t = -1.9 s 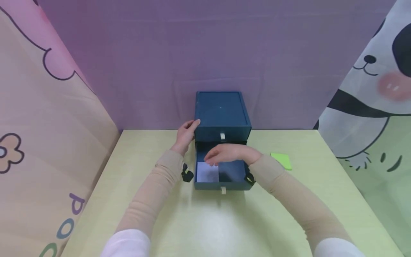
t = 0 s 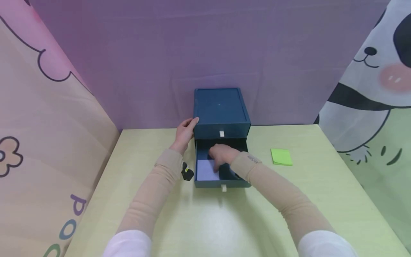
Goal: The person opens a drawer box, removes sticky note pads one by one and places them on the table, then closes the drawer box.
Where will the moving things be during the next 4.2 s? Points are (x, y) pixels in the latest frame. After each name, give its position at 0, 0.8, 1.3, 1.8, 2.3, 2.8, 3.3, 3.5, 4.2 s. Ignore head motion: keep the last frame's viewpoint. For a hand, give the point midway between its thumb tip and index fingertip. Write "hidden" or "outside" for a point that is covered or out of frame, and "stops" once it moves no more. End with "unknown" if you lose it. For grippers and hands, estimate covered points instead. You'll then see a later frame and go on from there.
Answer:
lavender sticky note pad: (207, 170) (207, 169) (208, 168) (208, 166) (209, 166) (209, 164) (211, 160) (211, 159) (216, 157)
right hand: (214, 166) (215, 167) (215, 164) (214, 161) (215, 158) (215, 156) (216, 152) (216, 151) (221, 149)

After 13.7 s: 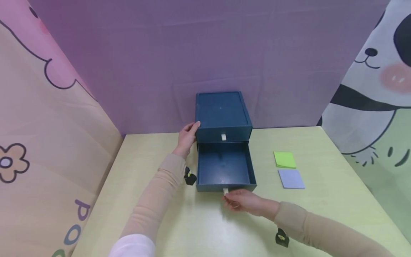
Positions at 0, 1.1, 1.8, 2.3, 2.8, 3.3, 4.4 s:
dark blue drawer with white pull tab: (225, 170) (225, 170) (227, 169) (226, 167) (225, 165) (225, 164) (225, 161)
right hand: (225, 198) (226, 197) (226, 195) (226, 191) (226, 187) (225, 184) (225, 178)

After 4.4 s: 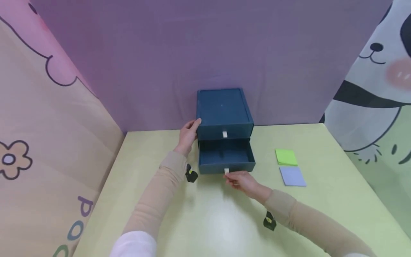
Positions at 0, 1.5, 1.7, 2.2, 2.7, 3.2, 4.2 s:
dark blue drawer with white pull tab: (226, 158) (224, 154) (224, 154) (224, 154) (225, 154) (224, 153) (224, 151)
right hand: (226, 176) (225, 169) (224, 169) (224, 168) (224, 168) (224, 165) (224, 161)

